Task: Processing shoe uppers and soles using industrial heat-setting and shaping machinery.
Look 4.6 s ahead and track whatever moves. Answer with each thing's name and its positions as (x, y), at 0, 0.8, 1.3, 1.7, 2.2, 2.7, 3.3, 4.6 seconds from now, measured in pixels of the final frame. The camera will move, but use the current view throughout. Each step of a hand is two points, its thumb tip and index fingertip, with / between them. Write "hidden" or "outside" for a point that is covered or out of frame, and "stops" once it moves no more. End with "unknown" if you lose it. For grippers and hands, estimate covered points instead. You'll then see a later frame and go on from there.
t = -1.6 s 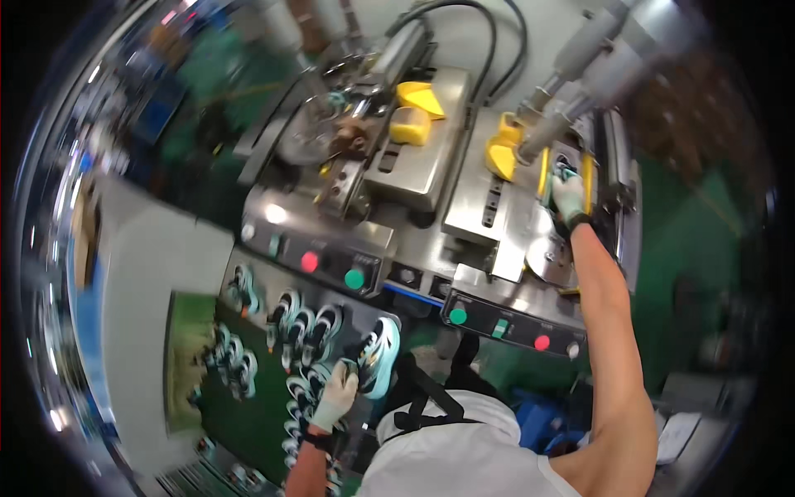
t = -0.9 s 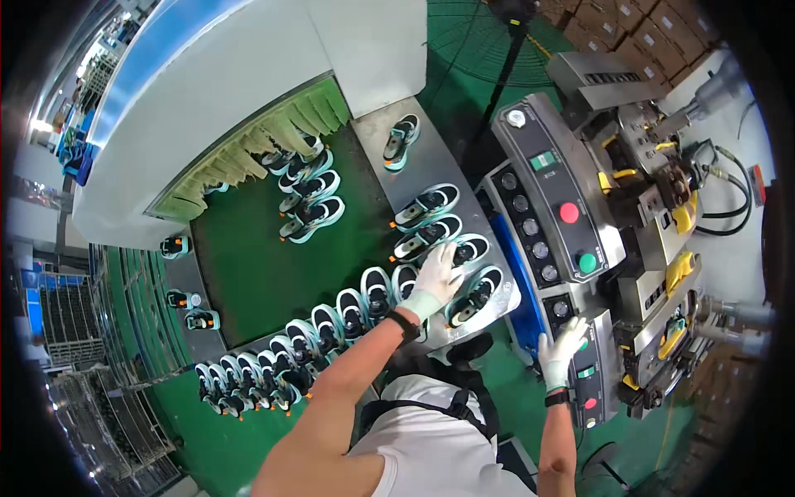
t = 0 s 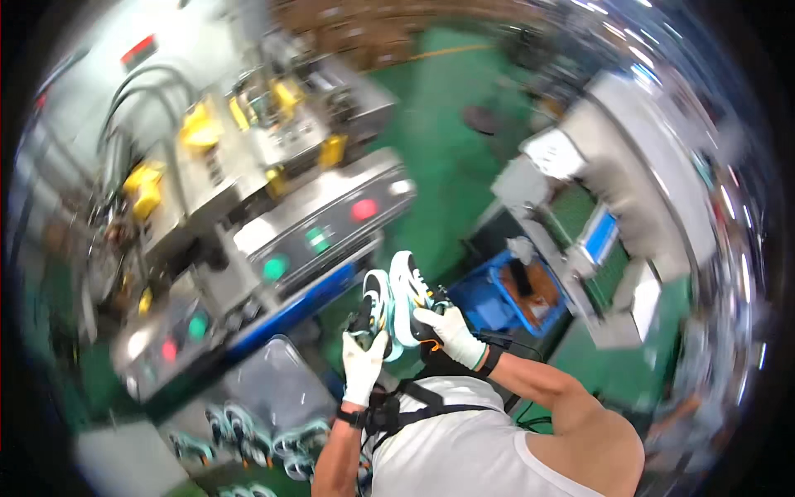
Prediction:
black and mint sneaker: (411, 298) (633, 236) hidden hidden hidden hidden hidden hidden
black and mint sneaker: (375, 311) (598, 189) hidden hidden hidden hidden hidden hidden
black and mint sneaker: hidden hidden hidden hidden hidden hidden (97, 247) (122, 250)
black and mint sneaker: outside outside outside outside outside (223, 475) (216, 262) (190, 254)
left hand: (376, 337)/(358, 330) (575, 212)/(570, 185) (257, 431)/(255, 429) outside (289, 490)/(282, 494) (251, 480)/(231, 470) (211, 360)/(199, 352) (133, 260)/(118, 257)
right hand: (412, 316)/(411, 301) (609, 237)/(617, 236) (425, 294)/(419, 279) (402, 296)/(400, 284) (350, 306)/(346, 298) (246, 432)/(243, 441) (259, 250)/(238, 256) (228, 252)/(227, 244)

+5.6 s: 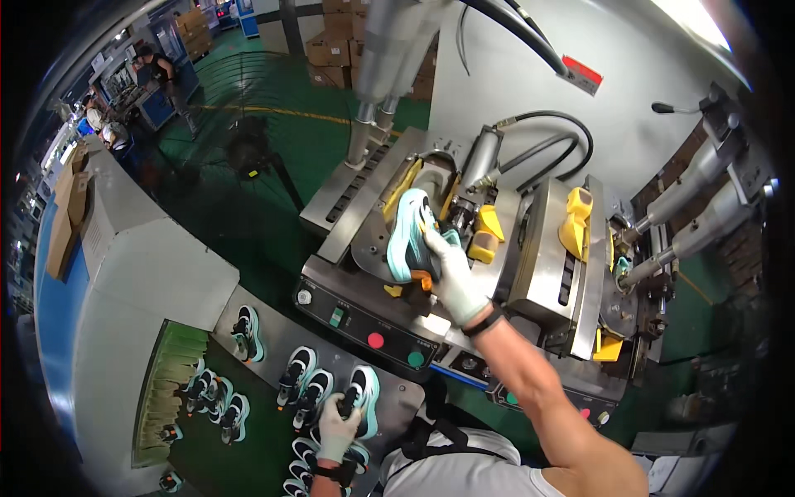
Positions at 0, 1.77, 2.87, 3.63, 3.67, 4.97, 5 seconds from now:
black and mint sneaker: (622, 271) (622, 271) (622, 271) (622, 271) (622, 271) (588, 303) (587, 310)
black and mint sneaker: (360, 400) (338, 394) stops
black and mint sneaker: (414, 236) (422, 194) hidden hidden hidden hidden hidden
black and mint sneaker: (170, 432) (170, 432) (177, 438) (323, 455) (338, 452) (615, 401) (618, 391)
left hand: (358, 410)/(341, 396) (343, 469)/(318, 464) (169, 440)/(166, 438) (355, 467)/(353, 454) (376, 465)/(375, 450) (577, 291)/(574, 284) (570, 302)/(568, 292)
right hand: (427, 233)/(424, 220) (383, 194)/(397, 187) (468, 428)/(484, 400) (348, 476)/(357, 450) (362, 471)/(374, 445) (597, 420)/(593, 410) (601, 406)/(597, 396)

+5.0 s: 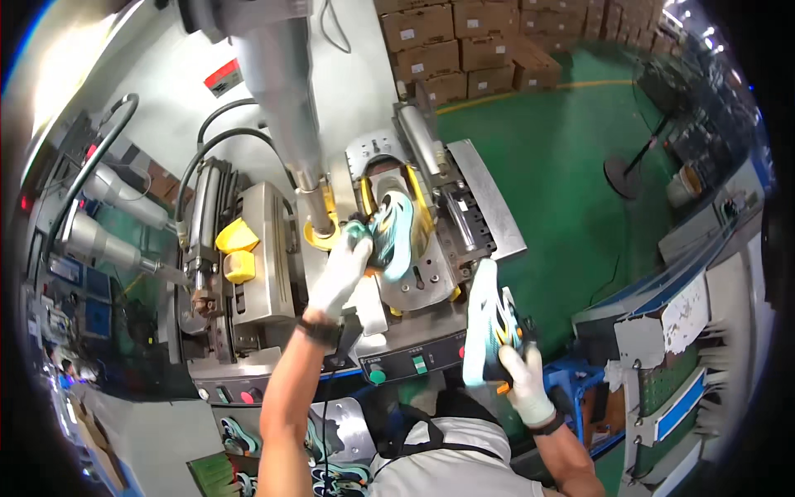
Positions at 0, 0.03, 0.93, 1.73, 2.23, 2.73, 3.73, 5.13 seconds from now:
black and mint sneaker: (390, 236) (383, 251) (328, 421) (334, 422) (543, 440) (687, 400) hidden hidden
black and mint sneaker: (301, 442) (301, 442) (301, 442) (317, 429) (505, 420) (676, 339) hidden hidden
black and mint sneaker: (489, 326) (478, 315) (391, 178) stops
black and mint sneaker: outside outside outside outside outside outside outside (331, 400)
left hand: (368, 237)/(368, 230) (359, 258)/(358, 247) (356, 430)/(332, 428) (332, 439)/(325, 435) (487, 438)/(486, 414) (665, 351)/(674, 322) outside (277, 449)/(263, 437)
right hand: (501, 346)/(494, 335) (490, 331)/(483, 318) (368, 332)/(356, 298) (348, 429)/(352, 416) (525, 448)/(532, 428) (671, 398)/(681, 407) (440, 414)/(442, 406) (312, 444)/(291, 413)

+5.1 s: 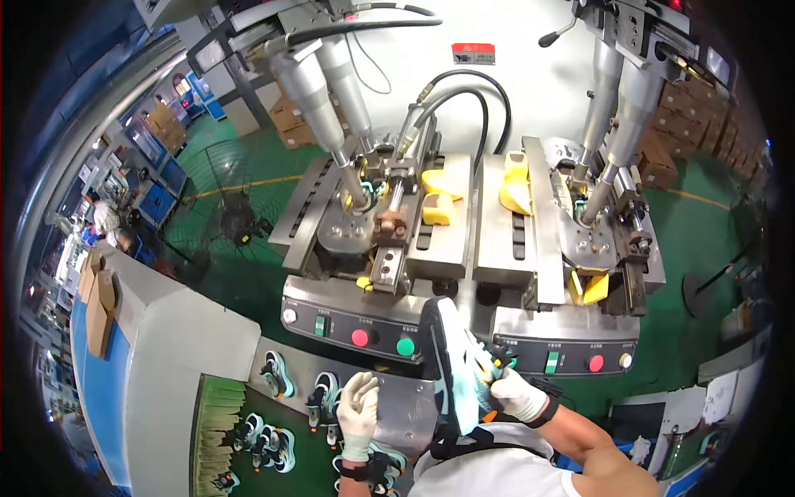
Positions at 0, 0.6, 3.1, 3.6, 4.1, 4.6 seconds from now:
black and mint sneaker: (456, 367) (465, 336) (366, 213) hidden hidden hidden
black and mint sneaker: (225, 481) (225, 481) (225, 481) (226, 476) (261, 496) (307, 482)
left hand: (373, 390)/(361, 372) (351, 292)/(335, 271) (350, 427)/(341, 417) (229, 475)/(216, 476) (271, 495)/(266, 492) (304, 464)/(309, 460)
right hand: (489, 389)/(452, 355) (488, 354)/(462, 331) (422, 340)/(432, 302) (475, 363)/(459, 336) (442, 422)/(440, 399) outside/(326, 465)

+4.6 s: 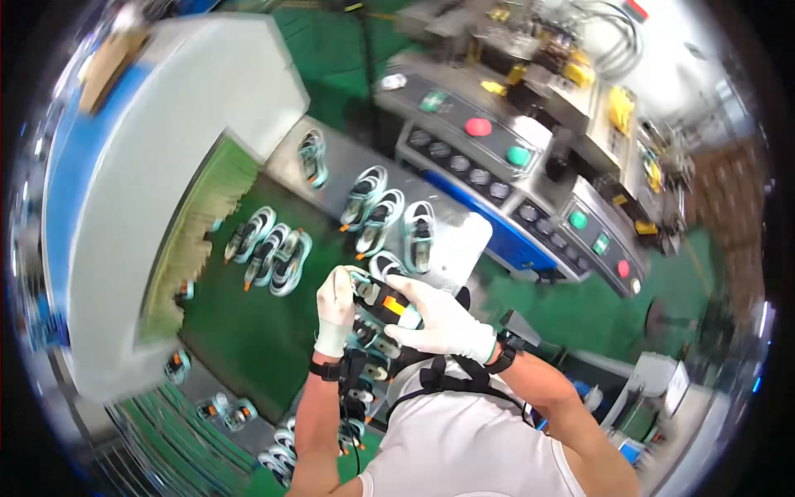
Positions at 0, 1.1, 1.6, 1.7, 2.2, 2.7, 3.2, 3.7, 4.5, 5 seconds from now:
black and mint sneaker: (420, 236) (420, 236) (420, 236) (420, 236) (420, 236) (419, 236) (420, 231) (583, 331) (655, 409) hidden
black and mint sneaker: hidden (605, 156) (630, 187) (608, 210) (471, 245) (457, 253) (457, 243) (621, 365) (643, 454) hidden
black and mint sneaker: (379, 297) (647, 309) (650, 221) (640, 181) (646, 175) (643, 162) stops
left hand: (349, 278)/(354, 275) (605, 160)/(600, 143) (605, 176)/(601, 175) (573, 205)/(568, 201) (460, 270)/(445, 254) (441, 262)/(415, 243) (431, 249)/(412, 236) (562, 338)/(568, 322) (626, 406)/(641, 393) (318, 223)/(320, 214)
right hand: (393, 333)/(394, 279) (631, 329)/(625, 316) (650, 236)/(643, 234) (648, 181)/(642, 178) (637, 177)/(636, 179) (533, 244)/(552, 211) (459, 255)/(473, 246) (589, 364)/(589, 364) (632, 449)/(634, 461) (538, 320)/(542, 313)

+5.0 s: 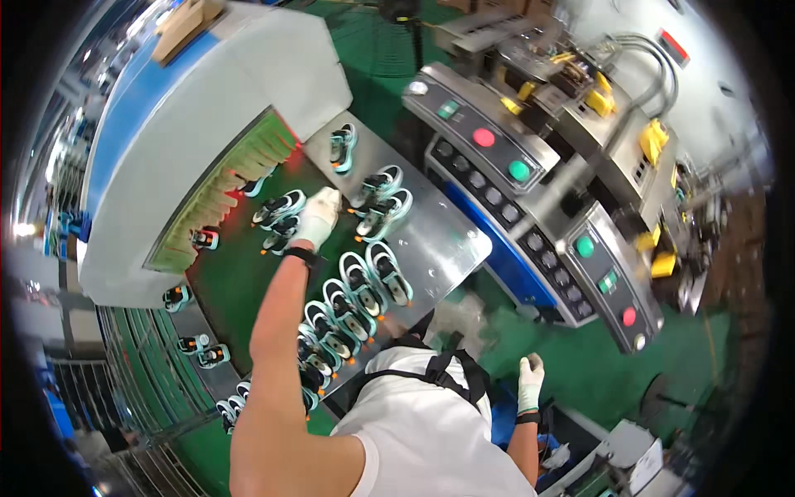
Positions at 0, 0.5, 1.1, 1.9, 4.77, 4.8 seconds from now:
black and mint sneaker: hidden (328, 257) (412, 222) (579, 204) (519, 72) (519, 72)
left hand: (334, 204)/(338, 198) (325, 256)/(309, 244) (428, 238)/(448, 205) (512, 87)/(504, 64) (247, 270)/(232, 268) (232, 271)/(216, 271)
right hand: (524, 358)/(531, 353) (521, 351)/(532, 345) (423, 242)/(435, 213) (608, 221)/(589, 196) (491, 221)/(505, 191) (482, 225)/(497, 198)

